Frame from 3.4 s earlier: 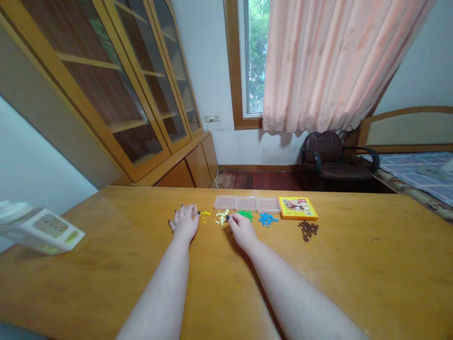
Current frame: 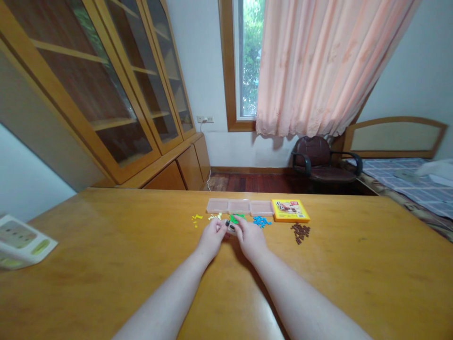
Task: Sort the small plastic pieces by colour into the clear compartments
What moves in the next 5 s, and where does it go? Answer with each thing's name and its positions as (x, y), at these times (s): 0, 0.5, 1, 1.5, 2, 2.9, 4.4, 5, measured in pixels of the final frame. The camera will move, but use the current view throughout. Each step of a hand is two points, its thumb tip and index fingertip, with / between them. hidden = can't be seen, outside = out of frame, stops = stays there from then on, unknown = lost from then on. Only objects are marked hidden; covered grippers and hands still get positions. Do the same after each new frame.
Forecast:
bunch of small yellow plastic pieces: (197, 218) (197, 218) (197, 218) (197, 218) hidden hidden (229, 237) (229, 237)
left hand: (229, 222)/(225, 228) (230, 225)/(226, 231) (221, 222)/(227, 217) (195, 213)/(197, 210) (198, 219)/(199, 218) (196, 216)/(196, 219) (201, 221)/(202, 222) (213, 219)/(216, 220)
right hand: (234, 225)/(233, 217) (237, 223)/(237, 214) (252, 212)/(248, 210) (244, 216)/(242, 215) (244, 216)/(240, 216) (242, 217)/(240, 216) stops

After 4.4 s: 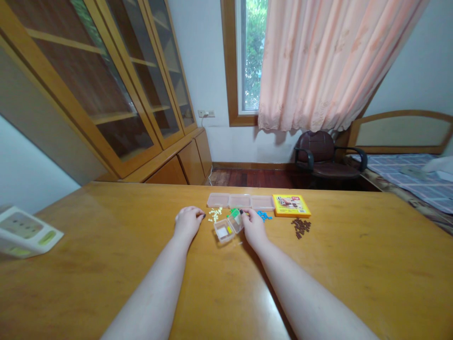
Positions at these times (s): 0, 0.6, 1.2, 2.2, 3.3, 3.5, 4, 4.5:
left hand: (202, 215)/(203, 216) (214, 214)/(216, 214) (196, 213)/(194, 207) (199, 214)/(198, 216) (190, 213)/(193, 210) (191, 213)/(192, 213) (189, 212)/(189, 215) (222, 224)/(224, 226)

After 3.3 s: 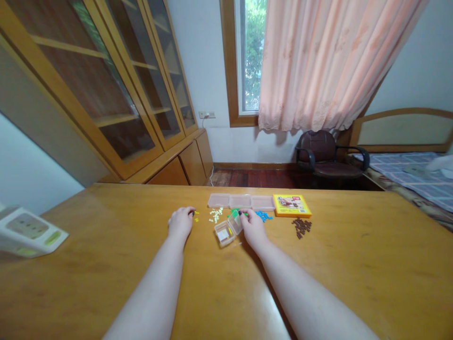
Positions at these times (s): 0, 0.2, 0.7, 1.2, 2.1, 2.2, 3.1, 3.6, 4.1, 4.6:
left hand: (191, 213)/(194, 210) (192, 213)/(193, 213) (190, 213)/(191, 215) (222, 224)/(224, 226) (192, 211)/(193, 213) (201, 209)/(201, 210) (197, 220)/(196, 221) (203, 220)/(203, 223) (229, 231)/(231, 233) (266, 292)/(268, 275)

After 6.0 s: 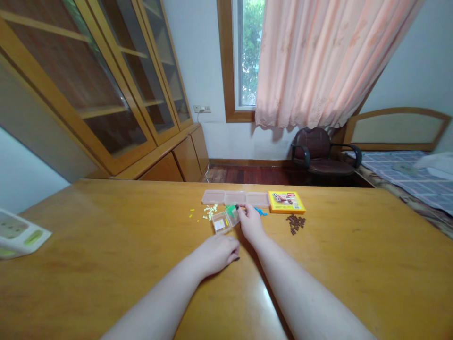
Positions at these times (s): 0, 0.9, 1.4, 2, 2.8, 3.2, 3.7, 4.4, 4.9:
left hand: (236, 255)/(235, 257) (199, 219)/(195, 221) (200, 218)/(198, 222) (189, 213)/(185, 212) (190, 211)/(186, 214) (192, 217)/(190, 221) (193, 218)/(192, 223) (211, 216)/(213, 217) (197, 215)/(201, 210)

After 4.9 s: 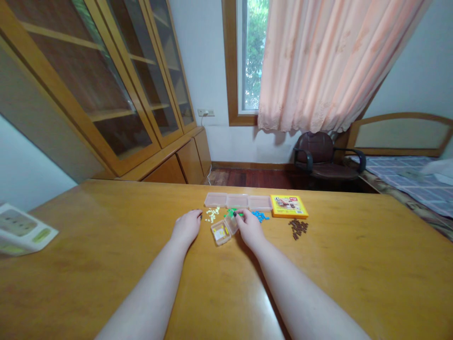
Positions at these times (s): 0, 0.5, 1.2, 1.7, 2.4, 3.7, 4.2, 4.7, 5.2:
small clear hinged box with white label: (223, 231) (223, 232) (223, 235) (223, 226) (222, 221) (227, 220) (227, 223) (206, 208) (193, 212)
bunch of small yellow plastic pieces: (225, 230) (225, 232) (224, 229) (224, 227) (223, 225) hidden hidden (206, 212) (195, 215)
left hand: (199, 217)/(203, 212) (195, 217)/(196, 218) (220, 229)/(223, 231) (221, 235)/(222, 208) (225, 231)/(218, 202) (221, 220)/(226, 212) (220, 220)/(226, 213) (197, 208)/(202, 200) (185, 208)/(180, 202)
right hand: (237, 216)/(234, 215) (236, 216)/(234, 216) (236, 216)/(233, 215) (241, 211)/(237, 210) (231, 218)/(226, 209) (225, 224)/(226, 212) (229, 225)/(226, 216) stops

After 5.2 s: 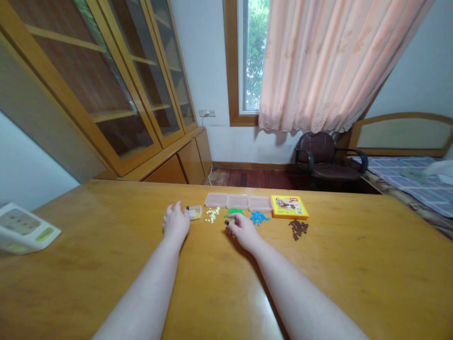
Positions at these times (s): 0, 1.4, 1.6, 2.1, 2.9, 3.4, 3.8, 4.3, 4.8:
small clear hinged box with white label: (193, 212) (175, 209) stops
clear rectangular plastic box: (216, 200) (205, 200) (202, 204) (205, 206) (219, 208) (223, 217) (224, 220) stops
bunch of small yellow plastic pieces: (195, 215) (177, 211) stops
left hand: (185, 208)/(180, 202) (207, 214)/(203, 203) (205, 215)/(202, 208) (203, 213)/(202, 206) (214, 216)/(208, 202) (217, 221)/(218, 209) (220, 224)/(223, 210) stops
right hand: (227, 224)/(226, 219) (226, 224)/(225, 221) (226, 224)/(225, 221) (227, 224)/(225, 221) (230, 218)/(229, 212) (227, 223)/(230, 210) (226, 225)/(227, 216) (227, 226)/(221, 217) (229, 225)/(222, 219)

